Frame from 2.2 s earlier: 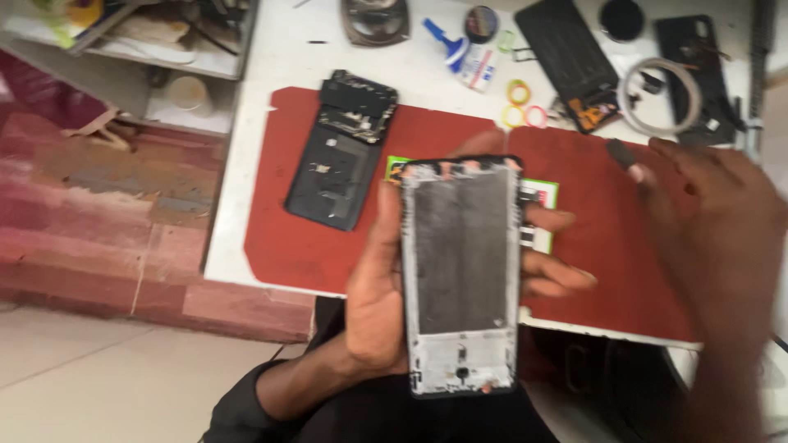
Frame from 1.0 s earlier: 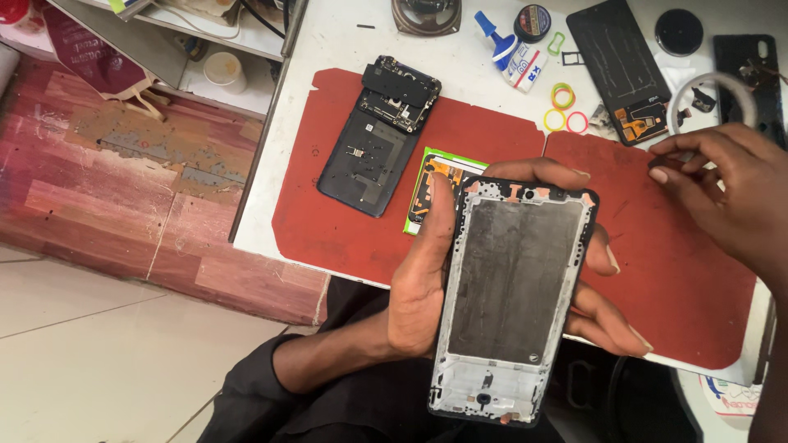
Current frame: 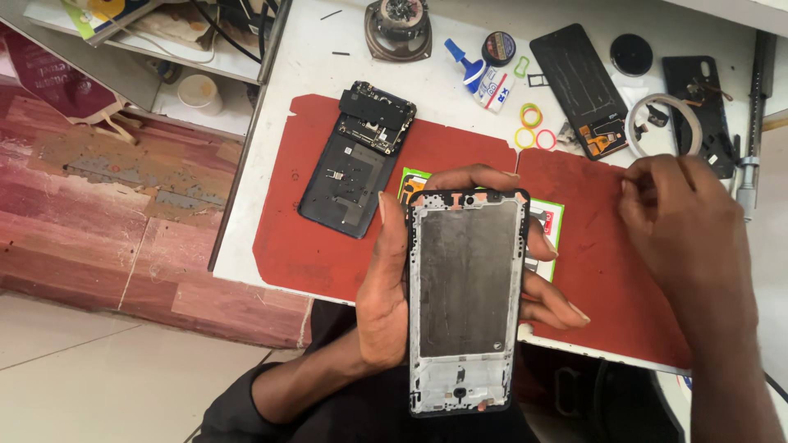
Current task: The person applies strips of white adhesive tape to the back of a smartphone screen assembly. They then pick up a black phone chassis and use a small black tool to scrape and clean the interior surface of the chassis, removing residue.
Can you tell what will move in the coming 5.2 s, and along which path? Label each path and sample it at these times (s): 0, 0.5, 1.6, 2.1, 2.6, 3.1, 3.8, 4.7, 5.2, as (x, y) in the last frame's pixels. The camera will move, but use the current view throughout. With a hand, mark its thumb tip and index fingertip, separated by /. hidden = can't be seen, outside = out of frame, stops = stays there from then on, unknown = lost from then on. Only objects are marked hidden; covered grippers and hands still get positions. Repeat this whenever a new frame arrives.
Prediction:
black phone chassis with silver interior: (467, 302) (483, 273) (494, 267) (495, 269) (495, 283) (499, 279) (494, 292) (495, 299) (496, 309)
small black scraping tool: (628, 182) (610, 236) (463, 262) (462, 267) (481, 252) (464, 256) (480, 248) (478, 245) (492, 229)
left hand: (369, 195)/(503, 177) (401, 226)/(503, 158) (424, 266)/(509, 178) (419, 262)/(510, 184) (417, 249)/(509, 199) (420, 244)/(518, 200) (423, 246)/(516, 211) (438, 243)/(518, 228) (434, 225)/(535, 222)
right hand: (627, 188)/(636, 176) (613, 243)/(642, 237) (474, 279)/(497, 261) (475, 279)/(495, 264) (492, 271)/(511, 245) (470, 274)/(491, 250) (491, 267)/(511, 245) (485, 259)/(504, 241) (498, 247)/(519, 222)

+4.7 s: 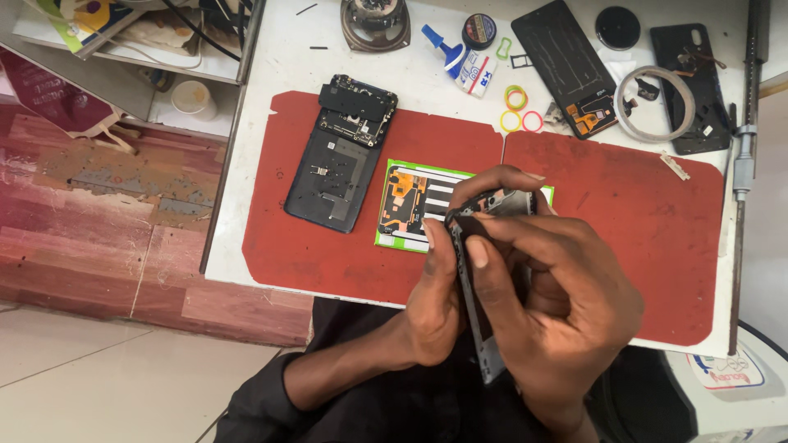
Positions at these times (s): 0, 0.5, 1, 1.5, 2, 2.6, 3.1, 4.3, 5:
black phone chassis with silver interior: (492, 281) (490, 288) (473, 280) (467, 283) (466, 286) (454, 264) (443, 251) (434, 247) (441, 242)
small black scraping tool: (470, 226) (483, 210) (459, 201) (454, 206) (450, 209) (425, 308) (418, 240) hidden hidden
left hand: (431, 227)/(513, 209) (422, 207)/(528, 199) (407, 199)/(506, 181) (402, 202)/(503, 183) (409, 189)/(510, 187) (392, 162)/(493, 166) (372, 147)/(477, 162) (365, 156)/(465, 149) (378, 160)/(468, 162)
right hand: (478, 240)/(496, 220) (491, 227)/(510, 201) (468, 217)/(482, 192) (460, 220)/(469, 197) (461, 227)/(465, 198) (437, 332)/(424, 299) (434, 255)/(433, 225) (411, 357)/(397, 329) (405, 340)/(399, 307)

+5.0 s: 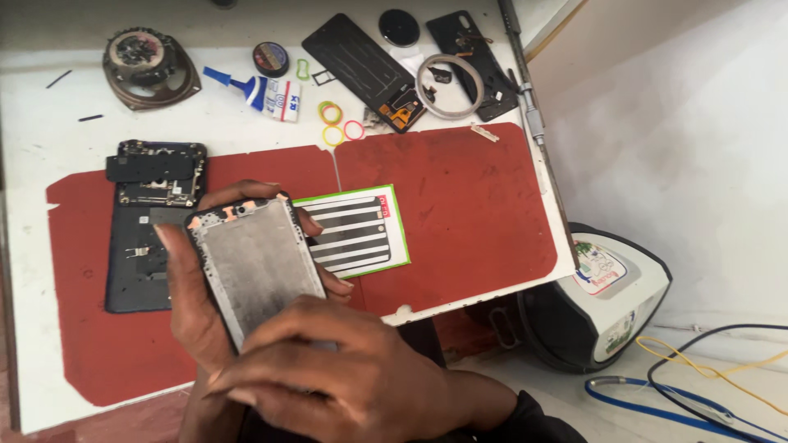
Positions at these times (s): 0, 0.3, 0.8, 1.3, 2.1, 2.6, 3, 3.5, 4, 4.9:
black phone chassis with silver interior: (265, 289) (285, 306) (318, 298) (312, 310) (310, 317) (327, 305) (303, 290) (305, 274) (308, 267) (312, 270)
small black scraping tool: hidden (309, 243) (309, 226) (291, 230) (283, 241) (282, 242) (273, 308) (275, 338) (279, 348) hidden
left hand: (151, 234)/(262, 200) (175, 229)/(287, 195) (222, 247)/(314, 189) (224, 255)/(319, 197) (219, 272)/(326, 205) (240, 233)/(342, 205) (219, 200)/(306, 217) (224, 185)/(298, 201) stops
right hand: (248, 413)/(223, 385) (324, 265)/(315, 236) (316, 245)/(321, 213) (299, 246)/(307, 219) (294, 253)/(300, 228) (297, 252)/(291, 229) (288, 314)/(277, 290) (289, 346)/(276, 322) (293, 354)/(282, 334) (306, 363)/(294, 344)

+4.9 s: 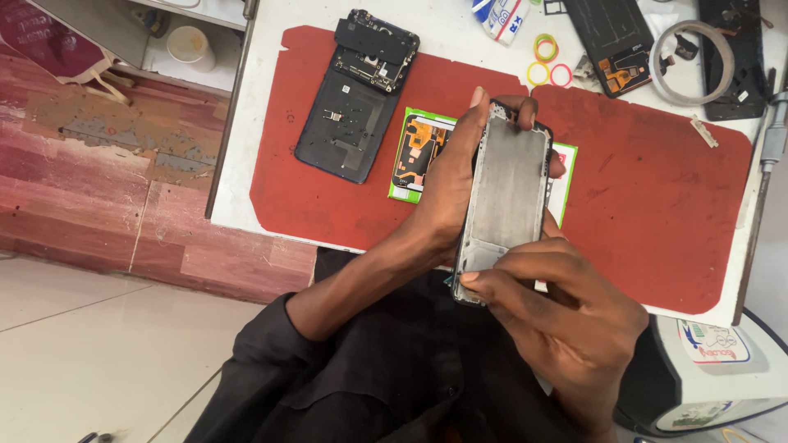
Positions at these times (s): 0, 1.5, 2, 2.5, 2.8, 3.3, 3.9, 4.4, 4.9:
black phone chassis with silver interior: (502, 206) (500, 197) (498, 214) (500, 209) (482, 188) (477, 182) (478, 179) (481, 180) (487, 177)
small black scraping tool: hidden (506, 179) (506, 115) (492, 143) (468, 176) (433, 224) (432, 227) (436, 227) (440, 240)
left hand: (472, 89)/(529, 129) (449, 82)/(546, 107) (466, 102)/(560, 125) (464, 94)/(557, 117) (433, 71)/(528, 99) (439, 67)/(525, 98) (441, 71)/(523, 88) (447, 69)/(528, 100) (455, 68)/(530, 100)
right hand: (476, 288)/(480, 264) (506, 184)/(533, 159) (507, 127)/(534, 108) (491, 159)/(510, 131) (448, 294)/(448, 268) (442, 243)/(449, 209) (442, 243)/(448, 212) (443, 243)/(446, 215) (449, 252)/(450, 225)

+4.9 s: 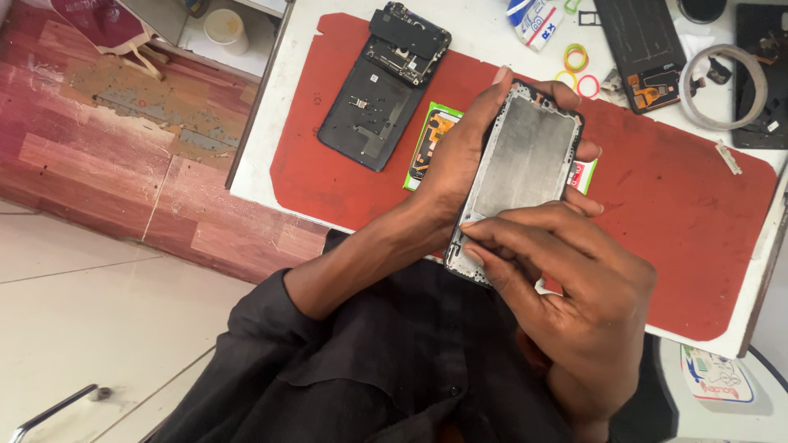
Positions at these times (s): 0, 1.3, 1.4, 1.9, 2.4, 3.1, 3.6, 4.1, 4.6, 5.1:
black phone chassis with silver interior: (515, 182) (510, 246) (500, 262) (485, 269) (504, 256) (556, 208) (615, 324) (653, 296) (642, 285) (640, 282)
small black scraping tool: (464, 237) (658, 183) (672, 179) (654, 199) (685, 192) (725, 181) (722, 198) (673, 201) hidden hidden
left hand: (495, 70)/(567, 109) (577, 128)/(594, 165) (582, 151)/(578, 176) (601, 173)/(589, 157) (557, 128)/(630, 164) (537, 288)/(522, 112) (580, 321)/(679, 237) (603, 330)/(639, 320) (591, 316)/(617, 300) (603, 311)/(626, 289)
right hand: (472, 250)/(476, 223) (730, 187)/(684, 178) (674, 184)/(651, 188) (567, 236)/(628, 208) (608, 218)/(657, 203) (654, 193)/(697, 202) (699, 229)/(698, 220) (674, 210)/(648, 213) (585, 198)/(570, 208) (571, 228)/(552, 225)

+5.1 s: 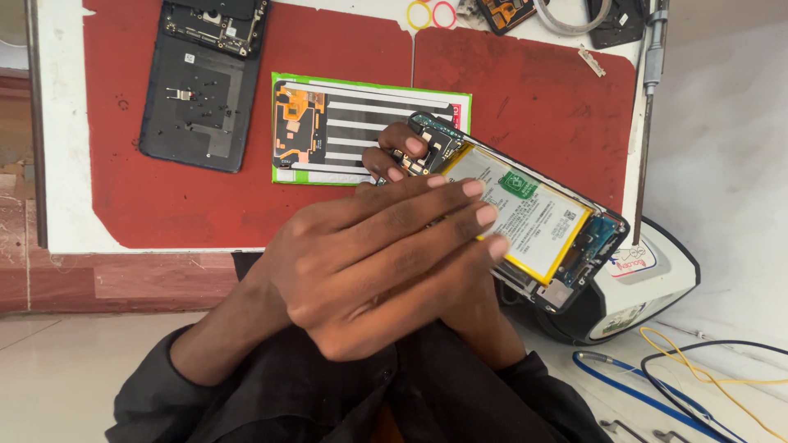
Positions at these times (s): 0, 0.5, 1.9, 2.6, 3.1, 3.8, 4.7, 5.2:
black phone chassis with silver interior: (511, 212) (526, 226) (517, 236) (563, 234) (534, 216) (453, 140) (429, 172) (429, 183)
small black scraping tool: hidden hidden hidden (528, 105) (543, 98) (608, 104) (348, 134) (324, 134)
left hand: (468, 263)/(486, 230) (461, 228)/(441, 226) (486, 302)/(508, 281) (537, 376)/(558, 294) (510, 311)/(546, 274) (416, 215)/(362, 72) (426, 238)/(343, 106) (433, 241)/(346, 106)
right hand: (443, 169)/(423, 172) (437, 197)/(415, 189) (449, 197)/(406, 177) (498, 122)/(476, 104) (540, 71)/(518, 68) (608, 110)/(592, 98) (365, 144)/(378, 108) (337, 148)/(356, 111)

